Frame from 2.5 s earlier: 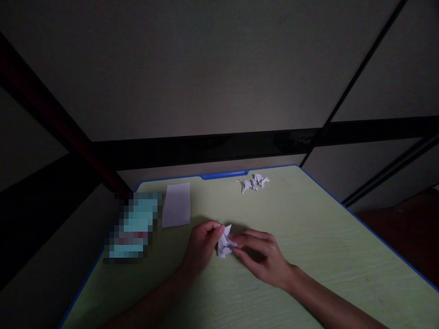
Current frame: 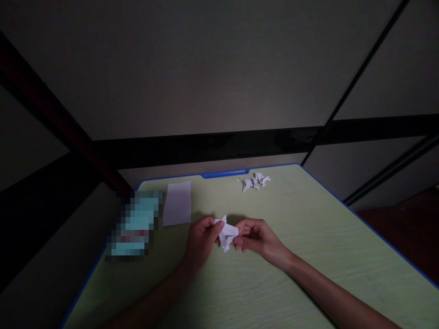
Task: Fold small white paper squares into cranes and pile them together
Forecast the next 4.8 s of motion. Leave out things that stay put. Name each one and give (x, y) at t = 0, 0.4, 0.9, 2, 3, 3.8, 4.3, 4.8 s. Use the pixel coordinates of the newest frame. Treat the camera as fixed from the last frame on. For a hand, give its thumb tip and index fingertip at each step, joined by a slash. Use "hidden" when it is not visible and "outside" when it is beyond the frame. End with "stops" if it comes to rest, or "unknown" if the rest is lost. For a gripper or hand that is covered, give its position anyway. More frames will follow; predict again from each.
partly folded white origami paper: (226, 233) (229, 230) (228, 231) (225, 234) (231, 241) stops
left hand: (224, 222)/(220, 235) (232, 233)/(231, 228) (232, 234)/(230, 229) (230, 231)/(225, 234) (234, 237)/(230, 239) (233, 233)/(230, 243) (233, 229)/(228, 244) (231, 225)/(226, 247)
right hand: (234, 243)/(234, 238) (234, 235)/(236, 232) (238, 232)/(230, 234) (239, 243)/(227, 235) (235, 238)/(235, 249) (234, 242)/(236, 251) (230, 237)/(237, 248) (230, 236)/(235, 248)

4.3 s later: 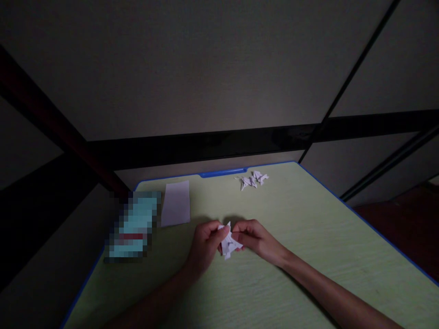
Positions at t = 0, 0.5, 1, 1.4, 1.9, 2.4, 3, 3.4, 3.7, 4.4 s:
partly folded white origami paper: (229, 241) (229, 242) (229, 233) (231, 226) (232, 229) (232, 230) (231, 230) (233, 222) (231, 223) (229, 240)
left hand: (232, 227)/(227, 242) (230, 223)/(225, 245) (228, 222)/(226, 238) (224, 221)/(226, 223) (229, 226)/(228, 232) (230, 228)/(227, 240) (229, 228)/(227, 239) (232, 224)/(232, 227) (231, 224)/(227, 227) (229, 235)/(242, 237)
right hand: (229, 235)/(236, 246) (229, 235)/(235, 246) (230, 234)/(239, 241) (235, 229)/(237, 224) (237, 230)/(238, 216) (235, 234)/(236, 215) (234, 233)/(237, 213) (235, 225)/(243, 210) (236, 225)/(241, 212) (238, 250)/(230, 253)

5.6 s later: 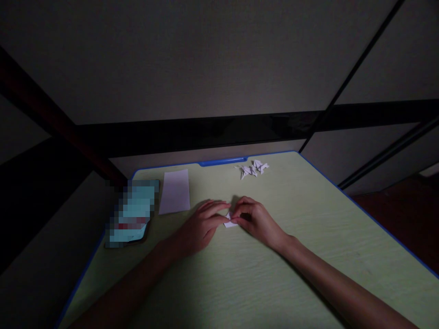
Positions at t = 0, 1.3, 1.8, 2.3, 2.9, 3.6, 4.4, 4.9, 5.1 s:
partly folded white origami paper: (230, 220) (232, 221) (232, 219) (231, 220) (231, 219) (229, 217) (235, 201) (235, 216) (234, 216)
left hand: (215, 223)/(233, 223) (228, 222)/(230, 220) (226, 221)/(232, 223) (228, 222)/(232, 222) (227, 224)/(234, 220) (226, 217)/(227, 221) (234, 201)/(233, 202) (234, 211)/(229, 212) (233, 210)/(228, 205)
right hand: (232, 219)/(232, 223) (237, 219)/(234, 223) (236, 222)/(233, 219) (238, 222)/(234, 221) (238, 223)/(235, 224) (234, 214)/(231, 218) (238, 205)/(243, 205) (234, 217)/(241, 224) (235, 216)/(240, 227)

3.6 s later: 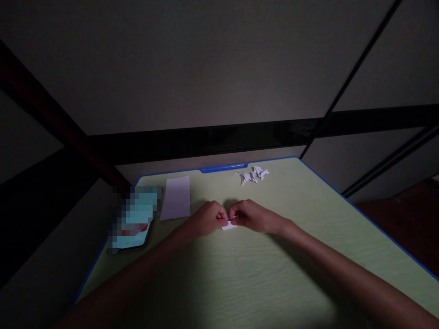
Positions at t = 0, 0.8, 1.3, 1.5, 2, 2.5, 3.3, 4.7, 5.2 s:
partly folded white origami paper: (229, 224) (233, 208) (233, 223) (233, 223) (229, 220) (234, 212) (233, 215) stops
left hand: (226, 224)/(227, 228) (233, 208)/(232, 209) (232, 218)/(228, 219) (231, 217)/(228, 212) (232, 218)/(233, 220) (235, 221)/(235, 219) (235, 221)/(235, 226) (232, 218)/(232, 225) (233, 218)/(233, 222)
right hand: (234, 221)/(231, 225) (236, 212)/(241, 212) (233, 225)/(240, 231) (233, 223)/(239, 234) (233, 226)/(240, 225) (239, 217)/(244, 223) stops

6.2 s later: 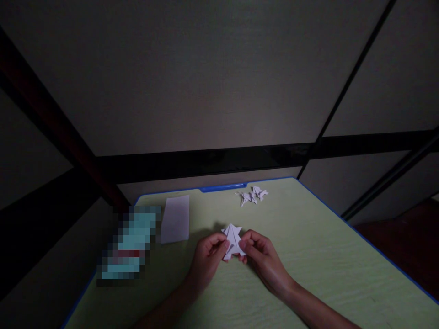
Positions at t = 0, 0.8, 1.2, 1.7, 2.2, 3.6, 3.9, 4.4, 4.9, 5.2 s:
partly folded white origami paper: (233, 241) (233, 239) (232, 237) (234, 239) (231, 241) (235, 242) (236, 244) (234, 245) (236, 247) (231, 265)
left hand: (233, 242)/(233, 248) (233, 241)/(232, 249) (231, 239)/(232, 246) (227, 237)/(223, 227) (224, 235)/(224, 239) (230, 242)/(222, 243) (235, 248)/(229, 234) (232, 242)/(228, 244) (232, 248)/(232, 248) (227, 254)/(243, 262)
right hand: (239, 242)/(241, 249) (239, 240)/(242, 249) (238, 248)/(244, 237) (241, 244)/(246, 245) (237, 248)/(238, 232) (238, 248)/(245, 242) (239, 246)/(246, 232) (237, 248)/(243, 240) (242, 251)/(242, 251) (236, 272)/(232, 277)

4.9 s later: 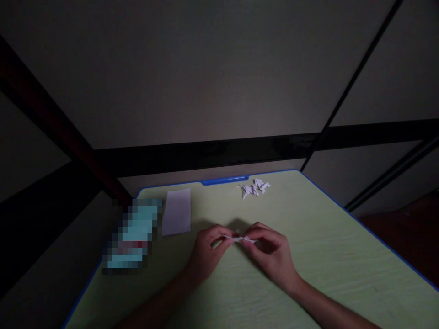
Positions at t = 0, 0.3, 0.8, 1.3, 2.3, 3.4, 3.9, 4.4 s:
partly folded white origami paper: (238, 239) (233, 256) (232, 253) (232, 248) (234, 248) (235, 240) (235, 237) (233, 238)
left hand: (234, 240)/(234, 240) (228, 246)/(245, 253) (225, 255)/(244, 260) (230, 245)/(237, 234) (230, 246)/(235, 236) (231, 239)/(225, 225) (229, 236)/(225, 219) (228, 231)/(228, 229)
right hand: (244, 243)/(244, 243) (238, 263)/(234, 268) (238, 259)/(229, 260) (236, 246)/(231, 249) (238, 253)/(232, 252) (237, 244)/(247, 250) stops

